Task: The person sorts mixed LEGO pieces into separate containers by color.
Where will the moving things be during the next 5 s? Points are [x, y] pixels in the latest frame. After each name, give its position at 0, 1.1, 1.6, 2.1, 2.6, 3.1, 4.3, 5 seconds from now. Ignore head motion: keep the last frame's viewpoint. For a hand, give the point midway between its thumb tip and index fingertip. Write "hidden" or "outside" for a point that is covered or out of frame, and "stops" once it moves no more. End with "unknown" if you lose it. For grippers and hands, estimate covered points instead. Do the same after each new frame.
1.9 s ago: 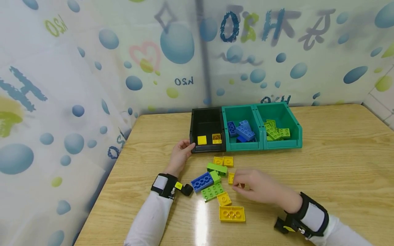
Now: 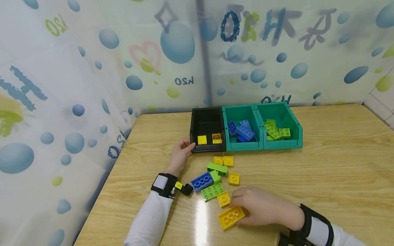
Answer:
long yellow curved brick: [231, 217] [243, 182] [243, 163] [232, 146] [223, 139] [215, 139] [213, 141] [213, 141]
right hand: [228, 218] [238, 179] [240, 161] [231, 145] [221, 137] [214, 138] [213, 157] [224, 167]

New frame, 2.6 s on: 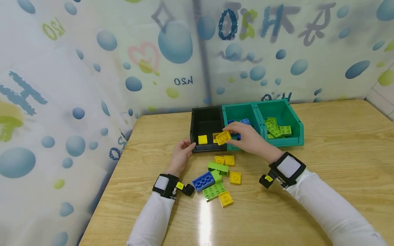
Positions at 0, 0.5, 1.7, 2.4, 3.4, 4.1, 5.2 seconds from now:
long yellow curved brick: [223, 138] [216, 138] [212, 141] stops
right hand: [221, 137] [214, 138] [213, 157] [225, 167] [230, 179] [231, 180] [232, 173]

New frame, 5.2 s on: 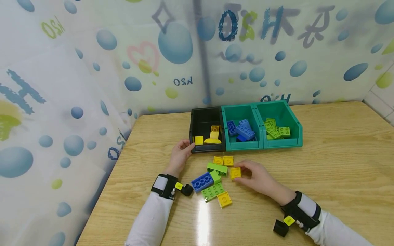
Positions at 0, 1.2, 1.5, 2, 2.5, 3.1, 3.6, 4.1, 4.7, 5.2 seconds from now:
small yellow square brick: [235, 173] [221, 144] [215, 137] stops
right hand: [231, 174] [217, 143] [213, 138] [212, 137] [210, 139] [218, 142] [226, 151] [232, 153] [228, 163] [227, 167]

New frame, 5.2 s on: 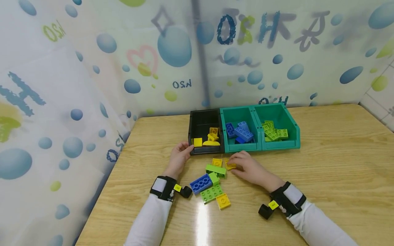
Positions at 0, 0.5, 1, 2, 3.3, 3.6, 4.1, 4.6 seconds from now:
small yellow square brick: [231, 165] [234, 165] [240, 167] [250, 163] [229, 138] [222, 136] [218, 138] hidden
right hand: [226, 168] [228, 170] [234, 171] [244, 164] [225, 138] [219, 137] [213, 141] [210, 144]

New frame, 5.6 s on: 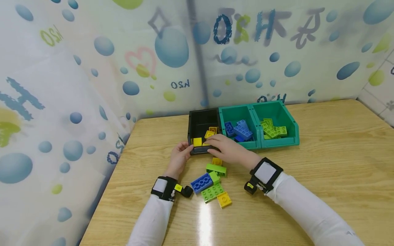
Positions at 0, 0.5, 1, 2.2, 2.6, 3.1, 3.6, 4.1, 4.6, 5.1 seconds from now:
long lime green brick: [216, 169] [216, 169] [216, 169] [216, 169] [216, 168] [216, 167] [217, 165] [222, 166] [231, 166] [241, 161]
right hand: [203, 148] [215, 159] [221, 165] [218, 171] [219, 171] [220, 171] [221, 165] [225, 161] [233, 160] [242, 153]

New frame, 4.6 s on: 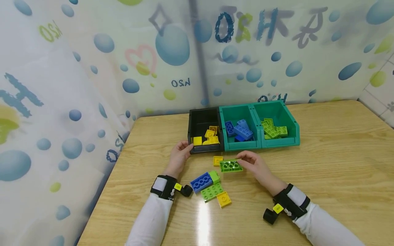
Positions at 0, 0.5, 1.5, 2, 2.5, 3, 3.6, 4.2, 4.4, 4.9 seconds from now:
long lime green brick: [231, 166] [241, 161] [272, 140] [285, 131] [279, 130] [276, 128] stops
right hand: [233, 160] [242, 153] [275, 132] [281, 129] [275, 133] [274, 137] [273, 139] [269, 139] [261, 144] [254, 149]

